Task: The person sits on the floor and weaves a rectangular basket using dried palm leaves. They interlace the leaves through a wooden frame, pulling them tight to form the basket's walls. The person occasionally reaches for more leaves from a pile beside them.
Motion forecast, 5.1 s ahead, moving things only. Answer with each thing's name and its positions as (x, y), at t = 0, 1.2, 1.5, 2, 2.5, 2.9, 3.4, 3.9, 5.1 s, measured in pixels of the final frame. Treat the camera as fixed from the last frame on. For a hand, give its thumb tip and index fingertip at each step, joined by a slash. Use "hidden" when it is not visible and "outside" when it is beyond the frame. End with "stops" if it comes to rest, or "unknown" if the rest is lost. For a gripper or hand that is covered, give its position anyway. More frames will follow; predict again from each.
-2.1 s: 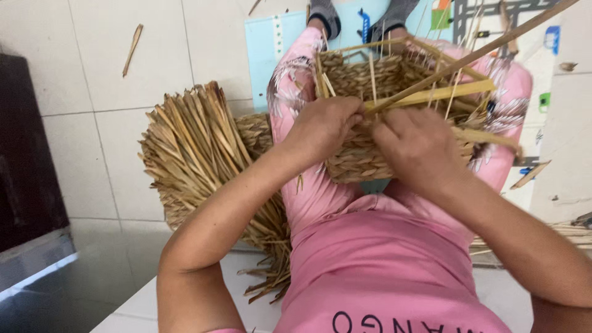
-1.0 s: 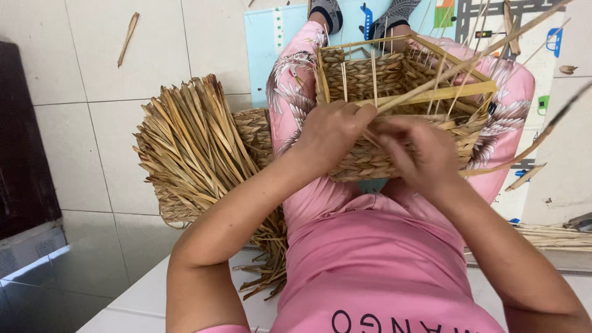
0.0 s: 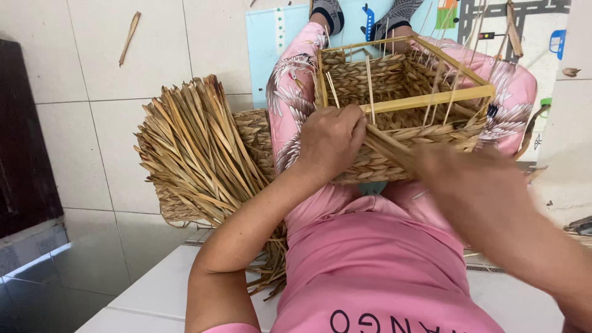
rectangular woven basket: (400, 109) (400, 109) (397, 112) (398, 102) (399, 99) (397, 97) (392, 92) stops
long wide dried leaf strip: (521, 150) (496, 167) (499, 119) (459, 86) (479, 143) (462, 160) (450, 160) (482, 119) (468, 88)
thin brown dried leaf strip: (402, 153) (472, 122) (529, 119) (449, 128) hidden hidden hidden (421, 143) (433, 150)
left hand: (365, 119)/(358, 122) (370, 115)/(367, 104) (371, 117)/(361, 99) (366, 109)/(368, 103) (358, 118)/(354, 112) (357, 120)/(356, 110) (358, 122)/(358, 104) (360, 120)/(365, 109) (357, 113)/(357, 102)
right hand: (448, 180)/(435, 154) (381, 161)/(395, 152) (389, 108)/(404, 106) (375, 144)/(385, 140) (365, 120)/(367, 112) (369, 124)/(369, 113) (369, 121)/(367, 106) (379, 95)/(366, 85) (368, 81)/(357, 69)

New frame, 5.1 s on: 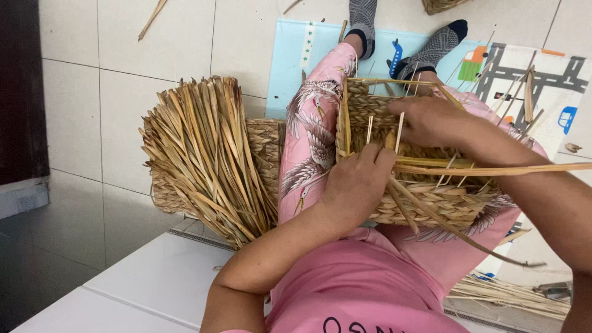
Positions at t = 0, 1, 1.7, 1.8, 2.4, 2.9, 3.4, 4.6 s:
rectangular woven basket: (416, 153) (426, 162) (427, 166) (427, 166) (415, 169) (422, 173) (423, 175) (426, 170)
long wide dried leaf strip: (490, 171) (455, 133) (512, 114) (521, 111) (502, 160) (462, 219) (540, 272) (378, 210)
left hand: (382, 169)/(385, 159) (380, 175)/(398, 144) (403, 167)/(408, 130) (412, 166)/(412, 151) (438, 155)/(419, 151) (413, 164)/(413, 149) (412, 164)/(409, 151) (404, 184)/(398, 167)
right hand: (393, 133)/(384, 118) (475, 102)/(483, 111) unknown

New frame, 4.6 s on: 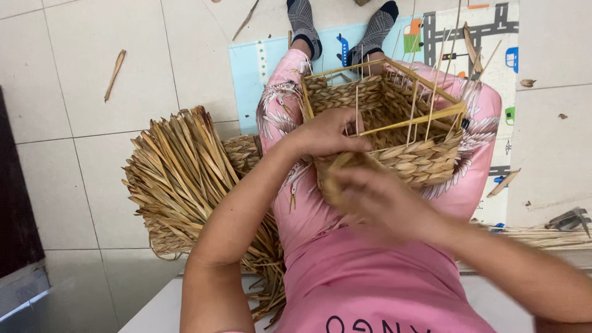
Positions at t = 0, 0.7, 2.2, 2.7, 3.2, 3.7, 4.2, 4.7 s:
long wide dried leaf strip: (340, 171) (306, 244) (303, 251) (303, 251) (303, 251) (303, 251) (303, 251) (319, 261)
thin brown dried leaf strip: hidden (374, 154) (479, 124) (456, 139) (339, 124) (225, 109) (226, 124) (232, 127)
left hand: (366, 144)/(358, 132) (353, 147)/(359, 130) (357, 112)/(351, 104) (365, 128)/(361, 124) (305, 64)/(300, 24) (338, 134)/(331, 131) (331, 130)/(334, 135) (341, 121)/(336, 130)
right hand: (348, 199)/(333, 174) (370, 160)/(380, 151) (379, 159)/(376, 139) (370, 165)/(366, 158) (366, 171)/(358, 164) (365, 163)/(362, 155) (345, 151)/(341, 132) (332, 176)/(336, 165)

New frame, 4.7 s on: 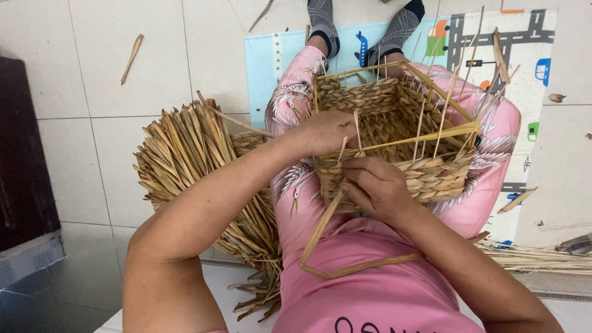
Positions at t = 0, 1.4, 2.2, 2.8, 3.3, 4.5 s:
long wide dried leaf strip: (324, 275) (406, 281) (434, 263) (447, 265) (445, 260) (456, 244)
thin brown dried leaf strip: (245, 126) (287, 121) (286, 85) (347, 101) hidden (364, 150)
left hand: (356, 127)/(350, 136) (363, 106)/(367, 122) (345, 107)/(338, 88) (333, 133)/(336, 121) (329, 133)/(328, 124) (332, 136)/(324, 122)
right hand: (343, 184)/(347, 174) (351, 157)/(359, 144) (357, 150)/(362, 140) (356, 153)/(358, 140) (364, 158)/(367, 142) (376, 162)/(376, 150)

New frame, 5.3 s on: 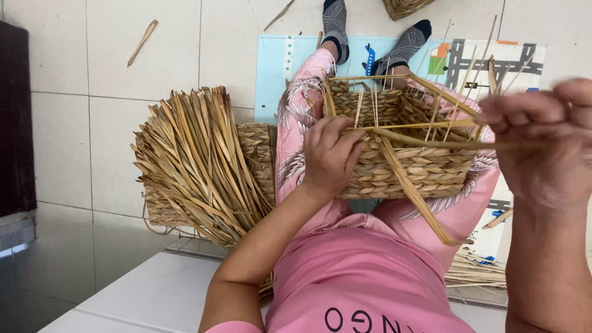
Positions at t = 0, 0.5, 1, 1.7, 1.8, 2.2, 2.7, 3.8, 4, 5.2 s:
long wide dried leaf strip: (449, 240) (449, 240) (449, 240) (372, 211) (366, 209) (448, 202) (281, 130) (254, 176) (259, 176) (327, 221)
thin brown dried leaf strip: (462, 145) (491, 128) (439, 164) (321, 250) (324, 239) (339, 210) (338, 213) (262, 136) (267, 152) (274, 135)
left hand: (362, 144)/(359, 130) (367, 127)/(360, 120) (366, 112)/(354, 104) (374, 168)/(370, 148) (371, 163)/(367, 148) (365, 136)/(365, 128) (286, 122)/(255, 95) (348, 141)/(349, 136) (347, 145)/(350, 139) (356, 153)/(356, 146)
right hand: (513, 138)/(511, 94) (388, 128)/(394, 126) (385, 152)/(384, 141) (373, 137)/(369, 122) (375, 137)/(368, 122) (382, 137)/(378, 127) (372, 137)/(365, 126) (373, 122)/(375, 114) (369, 139)/(369, 125) (359, 139)/(358, 131)

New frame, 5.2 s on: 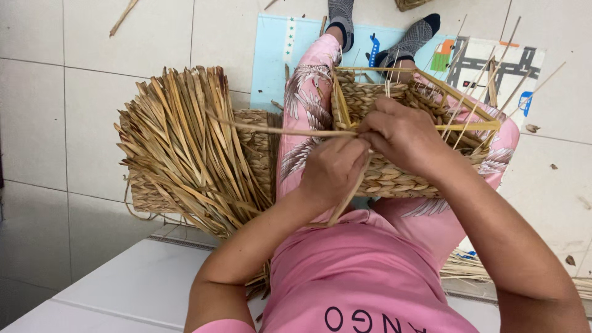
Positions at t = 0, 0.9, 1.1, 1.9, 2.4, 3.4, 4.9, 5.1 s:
rectangular woven basket: (412, 131) (409, 131) (410, 131) (411, 131) (406, 132) (402, 124) stops
long wide dried leaf strip: (331, 222) (331, 224) (347, 204) (249, 141) (294, 115) (310, 152) (371, 102) (380, 95)
thin brown dried leaf strip: (282, 131) (273, 175) (273, 180) (322, 155) (321, 142) stops
left hand: (365, 153)/(366, 146) (353, 145)/(346, 140) (365, 171)/(352, 154) (315, 145)/(314, 136) (359, 122)/(356, 115) (343, 141)/(349, 145) (375, 73)/(372, 73) (393, 49)/(392, 45)
right hand: (367, 137)/(367, 129) (368, 132)/(371, 129) (370, 130)/(377, 129) (367, 146)/(367, 135) (365, 157)/(363, 151) (362, 165)/(361, 156) (362, 170)/(359, 162) (362, 170)/(357, 161)

